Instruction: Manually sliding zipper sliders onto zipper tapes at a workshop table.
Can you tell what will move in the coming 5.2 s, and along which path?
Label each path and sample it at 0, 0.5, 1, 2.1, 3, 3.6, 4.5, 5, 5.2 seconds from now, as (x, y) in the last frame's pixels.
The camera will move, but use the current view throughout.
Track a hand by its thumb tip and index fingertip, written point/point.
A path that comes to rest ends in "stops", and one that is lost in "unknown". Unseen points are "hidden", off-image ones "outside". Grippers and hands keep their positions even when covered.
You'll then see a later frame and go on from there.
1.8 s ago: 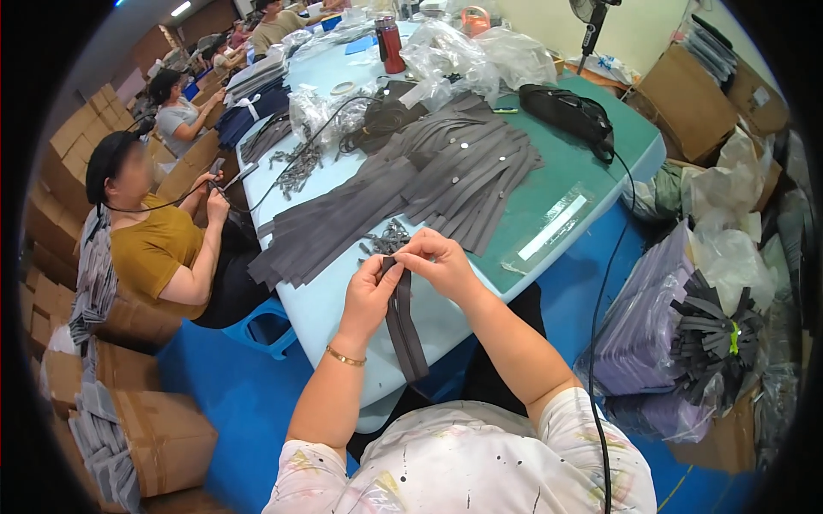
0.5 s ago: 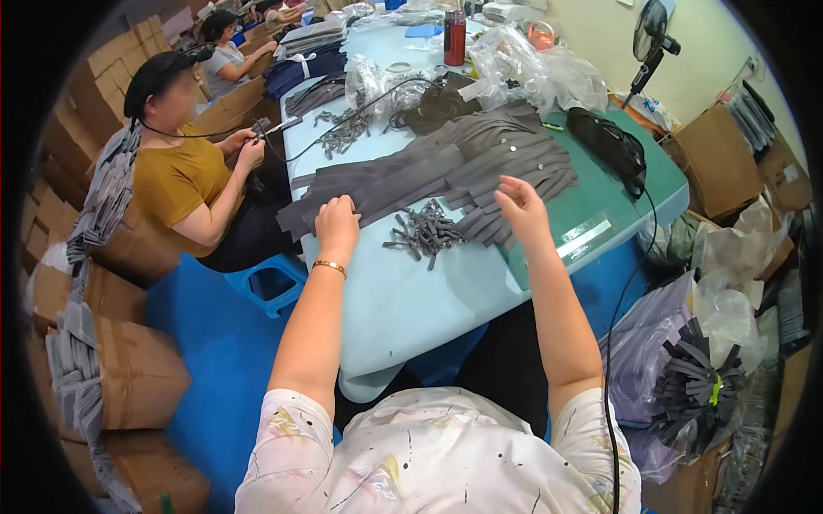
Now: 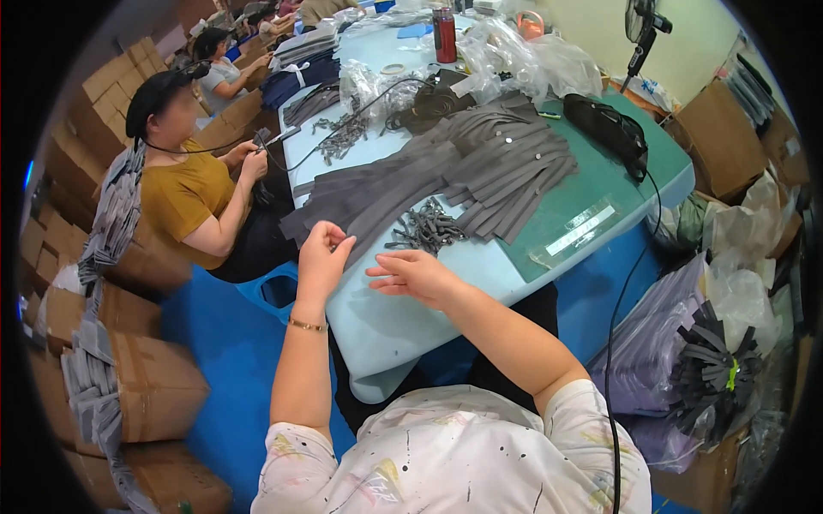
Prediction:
gray zipper tape: (386, 208) (388, 203) (385, 208) (405, 338) (417, 301) (402, 322) (420, 310) stops
gray zipper tape: (381, 204) (383, 199) (380, 205) (383, 328) (394, 308) (373, 327) (387, 313) stops
left hand: (349, 240)/(339, 238) (338, 211)/(350, 219) (340, 246)/(353, 241) (391, 265)/(398, 262) (376, 201)/(381, 205) (399, 241)/(398, 245) (416, 242)/(415, 239) stops
right hand: (381, 257)/(374, 260) (358, 233)/(362, 237) (361, 242)/(368, 244) (413, 265)/(409, 259) (417, 222)/(414, 216) (408, 228)/(402, 223) (424, 233)/(415, 218) (426, 239)/(419, 226) (427, 240)/(418, 228)

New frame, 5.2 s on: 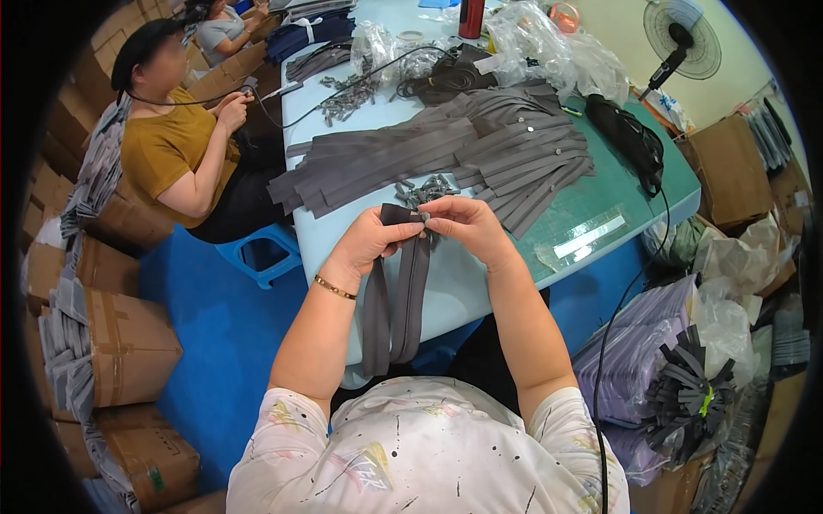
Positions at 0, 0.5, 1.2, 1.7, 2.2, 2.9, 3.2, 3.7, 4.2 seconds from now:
gray zipper tape: (411, 302) (414, 292) (433, 288) (420, 293) (419, 295) (423, 291) stops
gray zipper tape: (375, 302) (384, 290) (389, 291) (385, 291) (383, 294) (384, 292) (385, 294) (394, 295) (398, 299)
left hand: (418, 229)/(418, 225) (406, 205)/(406, 184) (403, 203)/(404, 186) (406, 209)/(410, 195) (408, 216)/(414, 204) (409, 213)/(403, 210) (413, 214)/(407, 212) (426, 221)/(423, 226) (431, 221)/(430, 226)
right hand: (431, 224)/(423, 209) (418, 222)/(415, 191) (425, 204)/(430, 199) (418, 216)/(421, 216) (418, 221)/(421, 223) (420, 217)/(420, 202) (423, 219)/(418, 201) (433, 209)/(427, 195) (435, 209)/(432, 204)

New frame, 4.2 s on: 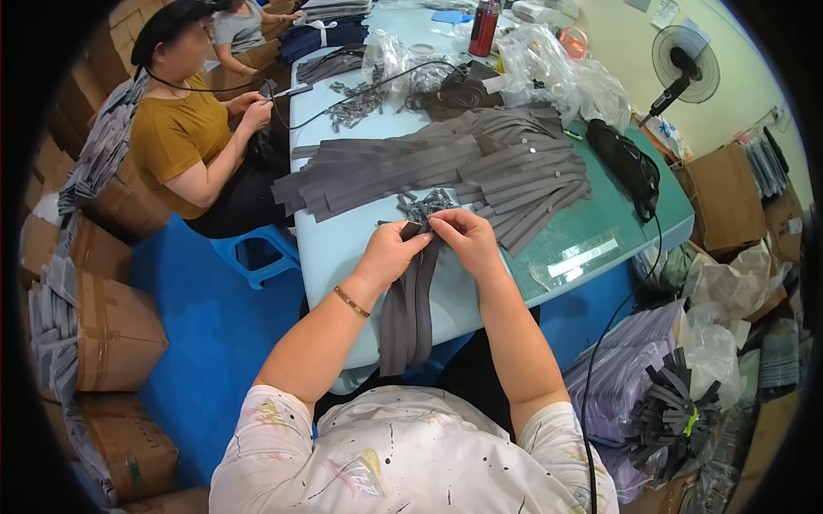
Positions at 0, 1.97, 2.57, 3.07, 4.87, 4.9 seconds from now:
gray zipper tape: (419, 302) (405, 311) (403, 315) (407, 310) stops
right hand: (435, 222)/(432, 218) (439, 240)/(440, 235) (435, 242)/(437, 232) (452, 229)/(450, 210) (439, 242)/(434, 224) (439, 242)/(435, 224)

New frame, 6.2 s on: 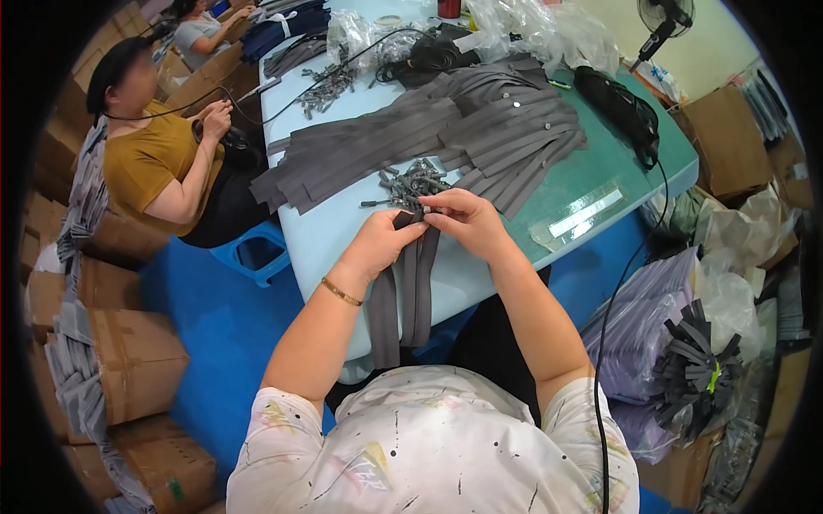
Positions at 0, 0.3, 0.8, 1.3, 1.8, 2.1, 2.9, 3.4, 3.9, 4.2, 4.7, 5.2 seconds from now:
gray zipper tape: (418, 287) (417, 288) (417, 287) (418, 287) (420, 284) (420, 289) (425, 267) (447, 249) (522, 154) stops
gray zipper tape: (383, 298) (383, 299) (385, 300) (387, 298) (386, 295) (385, 294) (390, 297) (390, 308) (399, 285) (403, 289) (405, 281) (442, 312)
metal zipper slider with pull: (424, 211) (425, 212) (420, 216) (420, 212) (419, 209) (417, 209) hidden hidden (530, 141) stops
left hand: (424, 226)/(423, 232) (426, 226)/(429, 230) (424, 223)/(428, 225) (424, 220)/(428, 221) (422, 220)/(425, 220) (419, 222)/(417, 225) (439, 229)/(439, 227) (451, 245)/(449, 241) (410, 226)/(431, 201) (423, 235)/(443, 200) (440, 221)/(433, 220) (459, 260)/(456, 251)
right hand: (431, 218)/(423, 201) (432, 213)/(427, 202) (429, 216)/(425, 211) (429, 214)/(426, 206) (427, 214)/(424, 203) (425, 215)/(421, 207) (461, 192)/(456, 199) (478, 179)/(477, 193) (548, 111)/(552, 110) (430, 227)/(429, 215) (466, 201)/(457, 195) (480, 246)/(467, 227)

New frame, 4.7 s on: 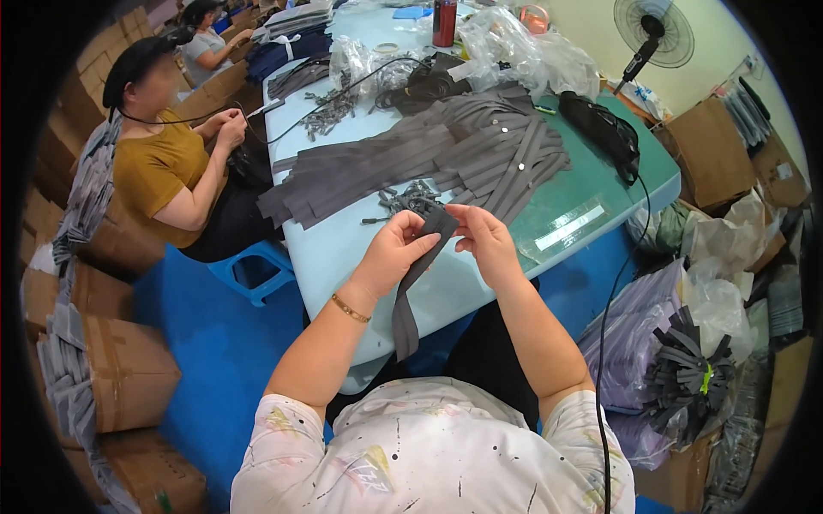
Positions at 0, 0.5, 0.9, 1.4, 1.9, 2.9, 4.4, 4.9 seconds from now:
gray zipper tape: (404, 290) (439, 316) (450, 318) (411, 285) (414, 276) (409, 286) (408, 272) (415, 276)
metal zipper slider with pull: hidden hidden hidden hidden (441, 190) (412, 205) (414, 185) (407, 193)
left hand: (436, 235)/(429, 234) (455, 267)/(452, 259) (459, 279)/(463, 266) (388, 201)/(395, 207) (408, 210)/(414, 209) (401, 212)/(405, 210) (390, 201)/(393, 195) (389, 203)/(392, 193)
right hand: (460, 216)/(451, 211) (473, 254)/(461, 237) (456, 253)/(446, 243) (408, 227)/(404, 222) (435, 189)/(439, 184) (419, 199)/(413, 187) (425, 188)/(426, 168) (414, 199)/(414, 179)

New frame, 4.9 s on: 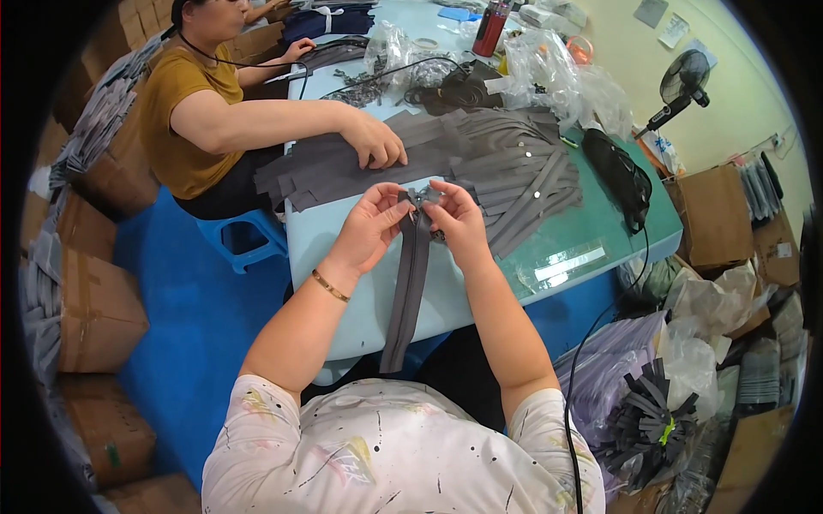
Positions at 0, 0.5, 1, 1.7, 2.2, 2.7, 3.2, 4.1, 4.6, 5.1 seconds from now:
gray zipper tape: (411, 283) (402, 294) (404, 292) (402, 297) (412, 289) (407, 286) (410, 290) (402, 294) (400, 294) (424, 258)
metal zipper slider with pull: (422, 198) (411, 201) (411, 211) (412, 216) (418, 209) (417, 211) (418, 215) (410, 219) (408, 219) hidden
left hand: (402, 204)/(407, 195) (398, 201)/(405, 185) (402, 209)/(413, 196) (405, 221)/(413, 211) (407, 216)/(413, 208) (409, 221)/(412, 215) (416, 226)/(418, 235) (414, 227)/(419, 235) (415, 226)/(421, 236) (438, 246)/(432, 256)
right hand: (426, 206)/(430, 185) (424, 206)/(425, 199) (418, 214)/(420, 215) (421, 223)/(422, 222) (426, 220)/(426, 194) (423, 222)/(418, 203) (424, 220)/(420, 202) (417, 222)/(419, 220) (416, 223)/(418, 220) (482, 180)/(475, 184)

